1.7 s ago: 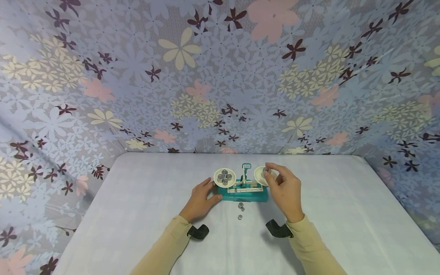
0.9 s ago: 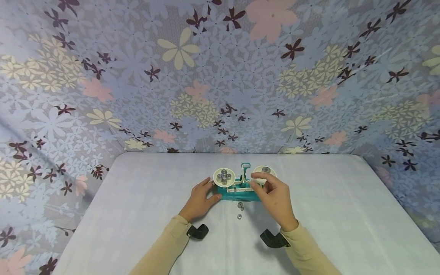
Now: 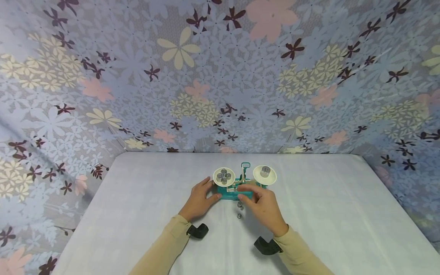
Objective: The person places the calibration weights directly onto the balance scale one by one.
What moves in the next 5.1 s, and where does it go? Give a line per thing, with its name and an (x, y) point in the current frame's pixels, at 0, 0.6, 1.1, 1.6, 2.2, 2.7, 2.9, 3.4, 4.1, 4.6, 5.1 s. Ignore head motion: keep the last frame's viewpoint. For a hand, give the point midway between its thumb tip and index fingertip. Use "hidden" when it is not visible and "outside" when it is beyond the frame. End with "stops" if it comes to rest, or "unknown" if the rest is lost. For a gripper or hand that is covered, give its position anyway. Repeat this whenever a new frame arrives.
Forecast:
medium silver calibration weight: (240, 205) (240, 205) (240, 205) (240, 205) (239, 205) (240, 205) (239, 205) (239, 205) (239, 205) (242, 202) (246, 196)
right hand: (242, 191) (242, 197) (243, 201) (243, 202) (245, 202) (245, 202) (245, 203) (245, 202) (247, 201) (248, 198) (251, 194)

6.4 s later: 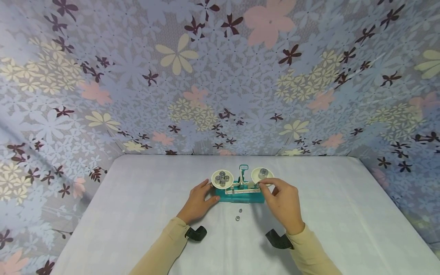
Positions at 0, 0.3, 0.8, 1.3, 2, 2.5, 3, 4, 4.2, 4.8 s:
medium silver calibration weight: (258, 186) (261, 183) (264, 181) stops
right hand: (265, 183) (269, 180) (272, 178) (274, 178) (275, 178) (275, 178) (275, 177) (268, 180) (265, 182) (255, 188)

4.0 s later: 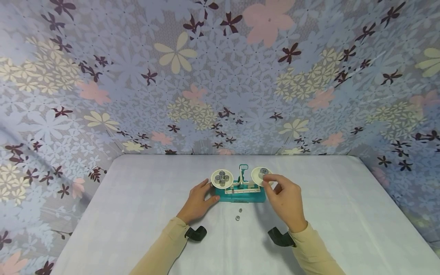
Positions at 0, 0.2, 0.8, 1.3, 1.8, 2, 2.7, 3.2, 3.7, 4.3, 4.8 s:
right hand: (268, 180) (265, 181) (255, 187) (251, 191) (248, 196) (247, 198) (246, 204) (245, 206) stops

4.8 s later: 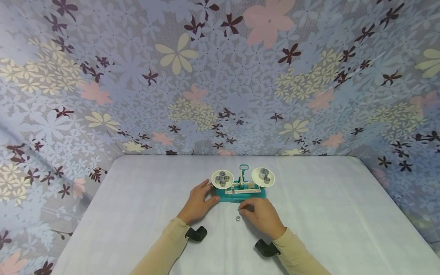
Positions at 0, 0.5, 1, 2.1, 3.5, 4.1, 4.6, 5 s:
tiny silver calibration weight: (240, 211) (240, 209) (242, 205) (248, 194) (261, 183) stops
right hand: (244, 209) (245, 207) (246, 204) (253, 194) (267, 182) stops

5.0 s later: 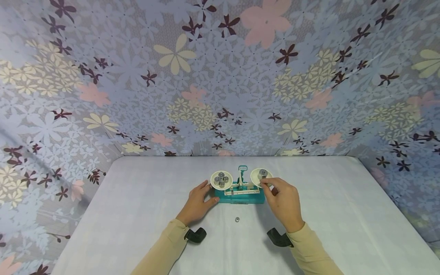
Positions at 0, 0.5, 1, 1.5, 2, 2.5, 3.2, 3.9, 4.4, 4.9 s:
right hand: (266, 182) (266, 182) (266, 183) (265, 183) (259, 186) (249, 194) (242, 204) (239, 213) (238, 216) (240, 218)

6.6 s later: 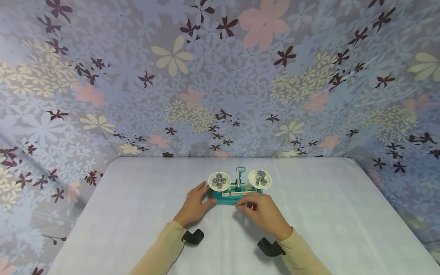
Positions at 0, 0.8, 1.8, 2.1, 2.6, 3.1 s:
small silver calibration weight: (237, 207) (243, 195) (251, 186) (252, 184) (254, 181) (253, 179)
right hand: (242, 206) (248, 194) (256, 184) (258, 182) (259, 179) (259, 178)

